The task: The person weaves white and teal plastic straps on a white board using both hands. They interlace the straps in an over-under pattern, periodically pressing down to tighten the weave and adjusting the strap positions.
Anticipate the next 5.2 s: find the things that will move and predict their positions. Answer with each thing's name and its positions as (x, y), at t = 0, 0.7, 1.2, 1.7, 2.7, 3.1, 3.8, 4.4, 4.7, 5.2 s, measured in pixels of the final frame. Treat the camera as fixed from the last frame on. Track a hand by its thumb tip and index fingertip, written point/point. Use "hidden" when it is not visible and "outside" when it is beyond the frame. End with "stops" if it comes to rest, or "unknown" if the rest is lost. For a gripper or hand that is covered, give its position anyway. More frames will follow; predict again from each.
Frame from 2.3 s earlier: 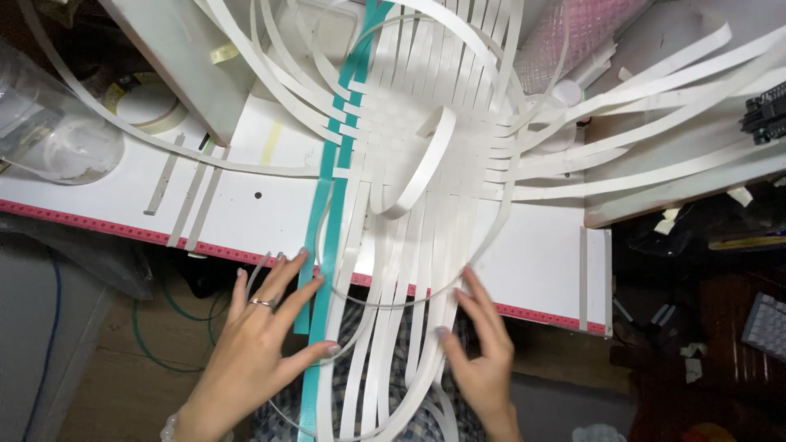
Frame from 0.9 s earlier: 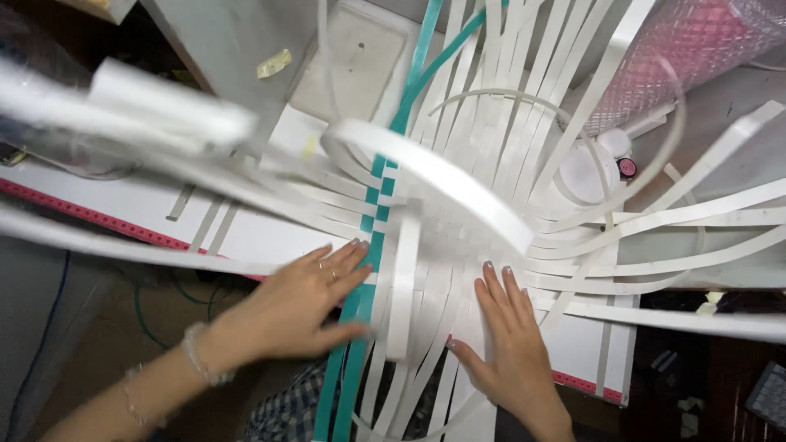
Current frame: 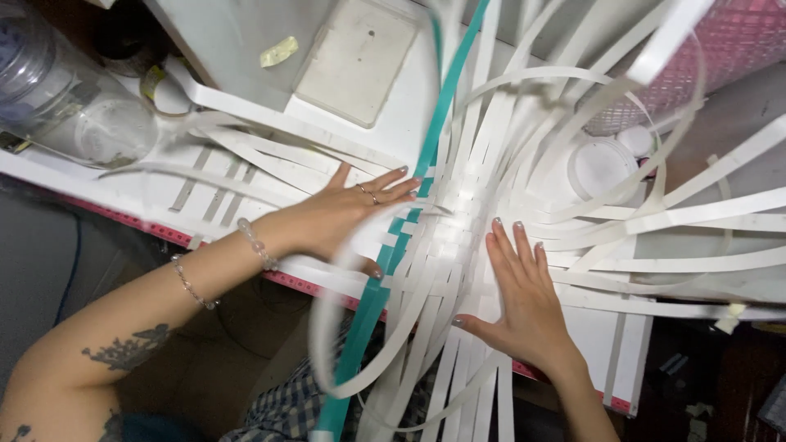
white and teal woven strap mat: (473, 236) (460, 223) (461, 217) (460, 212) (444, 219) (454, 218) (458, 216) (457, 219) (432, 233) (428, 241)
left hand: (375, 286)/(419, 193) (369, 262)/(390, 183) (380, 255)/(398, 180) (384, 248)/(400, 171) (329, 220)/(333, 218) (393, 261)/(407, 200) (399, 246)/(403, 202) (395, 256)/(405, 171) (382, 273)/(388, 190) (382, 280)/(371, 182)
right hand: (452, 318)/(488, 232) (415, 276)/(442, 193) (408, 269)/(435, 186) (397, 268)/(406, 201) (379, 266)/(387, 205) (413, 269)/(435, 185) (451, 259)/(464, 201) (446, 258)/(475, 196) (433, 281)/(461, 219) (430, 287)/(462, 225)

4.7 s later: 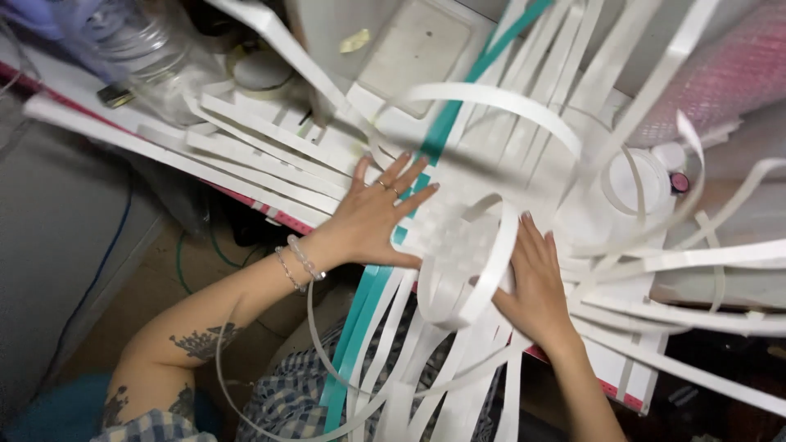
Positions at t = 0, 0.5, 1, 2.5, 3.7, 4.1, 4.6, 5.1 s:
white and teal woven strap mat: (473, 233) (468, 241) (470, 244) (481, 245) (462, 249) (459, 246) (454, 249) (454, 251)
left hand: (420, 267)/(434, 187) (420, 273)/(419, 177) (415, 278)/(410, 176) (429, 279)/(465, 200) (436, 288)/(464, 209) (421, 295)/(457, 201) (378, 267)/(391, 170) (367, 240)/(371, 157)
right hand: (469, 281)/(502, 223) (464, 286)/(502, 229) (465, 283)/(506, 233) (445, 303)/(495, 218) (433, 299)/(475, 222) (437, 304)/(469, 222) (437, 303)/(467, 225) (446, 312)/(473, 229)

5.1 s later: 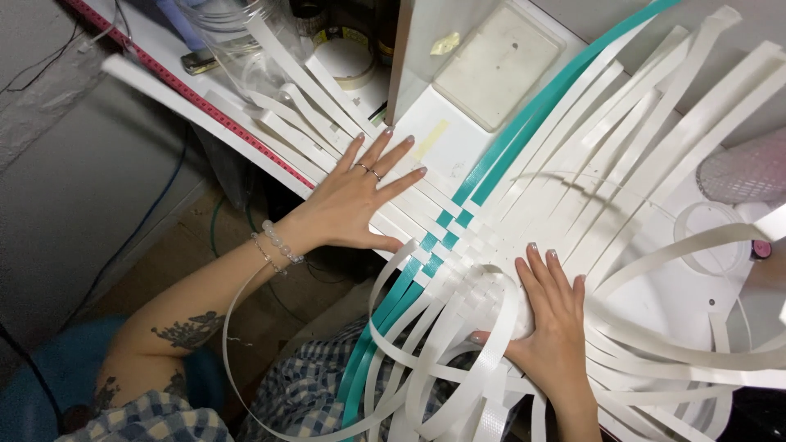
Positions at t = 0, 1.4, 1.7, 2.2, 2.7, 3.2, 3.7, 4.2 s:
left hand: (405, 251)/(425, 168) (354, 163)/(358, 103) (344, 155)/(352, 98) (359, 189)/(376, 114) (365, 180)/(381, 125) (364, 179)/(384, 138) (312, 188)/(315, 188) (305, 189)/(316, 179)
right hand: (473, 339)/(518, 261) (479, 329)/(525, 253) (483, 326)/(524, 252) (485, 323)/(524, 250) (476, 329)/(524, 252) stops

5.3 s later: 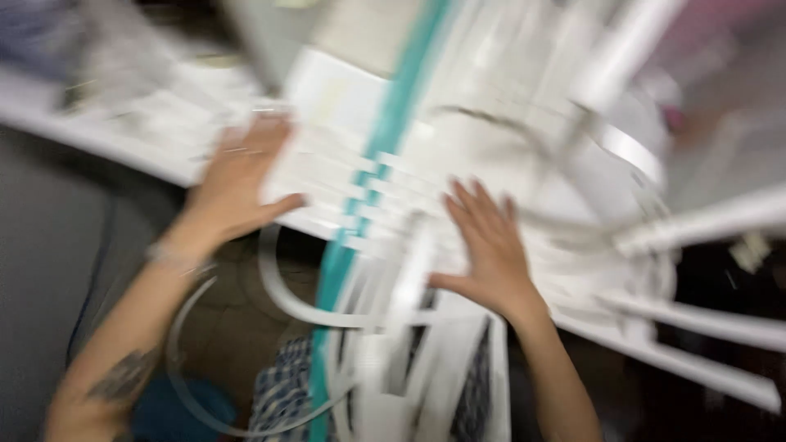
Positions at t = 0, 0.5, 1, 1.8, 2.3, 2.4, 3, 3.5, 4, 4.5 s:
white and teal woven strap mat: (430, 221) (439, 220) (456, 224) (456, 229) (466, 213) (469, 216) (436, 206) (433, 181) (426, 186) (395, 181)
left hand: (306, 196)/(292, 123) (307, 190)/(309, 128) (365, 231)/(386, 163) (218, 216)/(219, 187) (218, 180)/(226, 151) (214, 192)/(223, 160) (256, 224)/(256, 207) (282, 216)/(274, 196) (289, 217)/(275, 188) (277, 212)/(243, 171)
right hand: (423, 282)/(445, 198) (485, 298)/(521, 256) (635, 331)/(640, 307) (636, 307)/(651, 297) (625, 288)/(649, 291) (623, 297)/(643, 291) (377, 157)/(362, 140) (283, 161)/(309, 123) (290, 136)/(303, 98) (278, 168)/(261, 103)

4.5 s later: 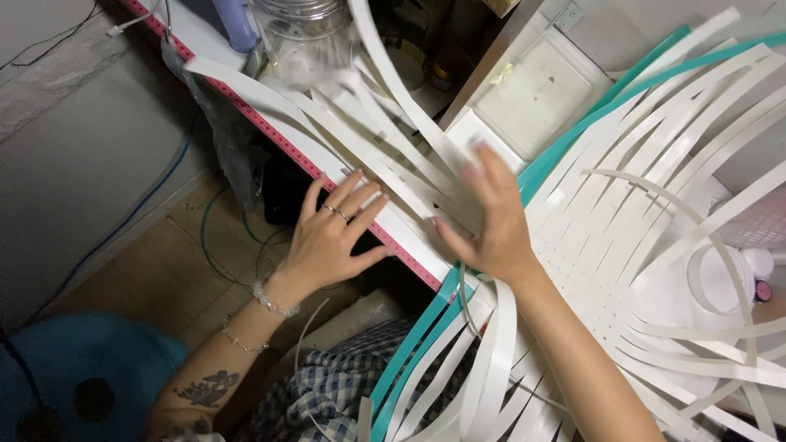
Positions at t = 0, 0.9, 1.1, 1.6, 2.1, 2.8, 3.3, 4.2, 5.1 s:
left hand: (397, 247)/(388, 199) (390, 241)/(384, 200) (392, 245)/(385, 202) (388, 234)/(382, 190) (390, 229)/(382, 183) (401, 237)/(385, 169) (394, 223)/(388, 159) (394, 215)/(394, 155) (407, 210)/(400, 162)
right hand: (430, 215)/(463, 164) (417, 208)/(405, 186) (413, 198)/(409, 178) (409, 206)/(390, 197) (430, 207)/(402, 192) (432, 210)/(412, 181) (417, 219)/(407, 187) (414, 216)/(407, 184) (440, 197)/(436, 166)

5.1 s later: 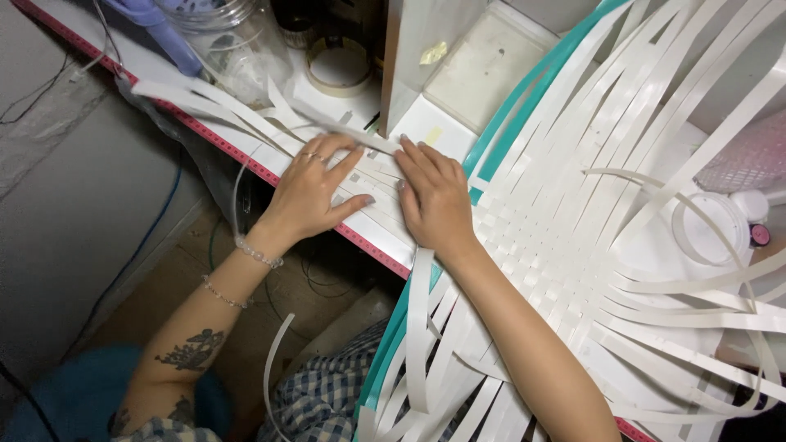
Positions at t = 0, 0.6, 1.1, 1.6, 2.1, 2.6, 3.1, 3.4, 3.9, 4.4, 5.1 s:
white and teal woven strap mat: (529, 260) (532, 259) (538, 256) (535, 254) (535, 254) (535, 253) (532, 250) (541, 259) (548, 255) (537, 251) (552, 240)
left hand: (374, 198)/(361, 153) (375, 191)/(359, 141) (378, 189)/(364, 138) (381, 189)/(371, 140) (387, 196)/(368, 137) (396, 195)/(384, 135) (399, 189)/(387, 118) (425, 204)/(447, 163) (488, 280)/(526, 193) (481, 249)/(508, 201) (517, 271)/(549, 191)
right hand: (404, 181)/(397, 152) (394, 188)/(402, 149) (406, 176)/(408, 154) (394, 183)/(398, 160) (390, 185)/(393, 149) (381, 191)/(395, 150) (478, 165)/(474, 123) (582, 260)/(592, 217) (537, 303)/(595, 227) (534, 292)/(578, 241) (539, 283)/(585, 210)

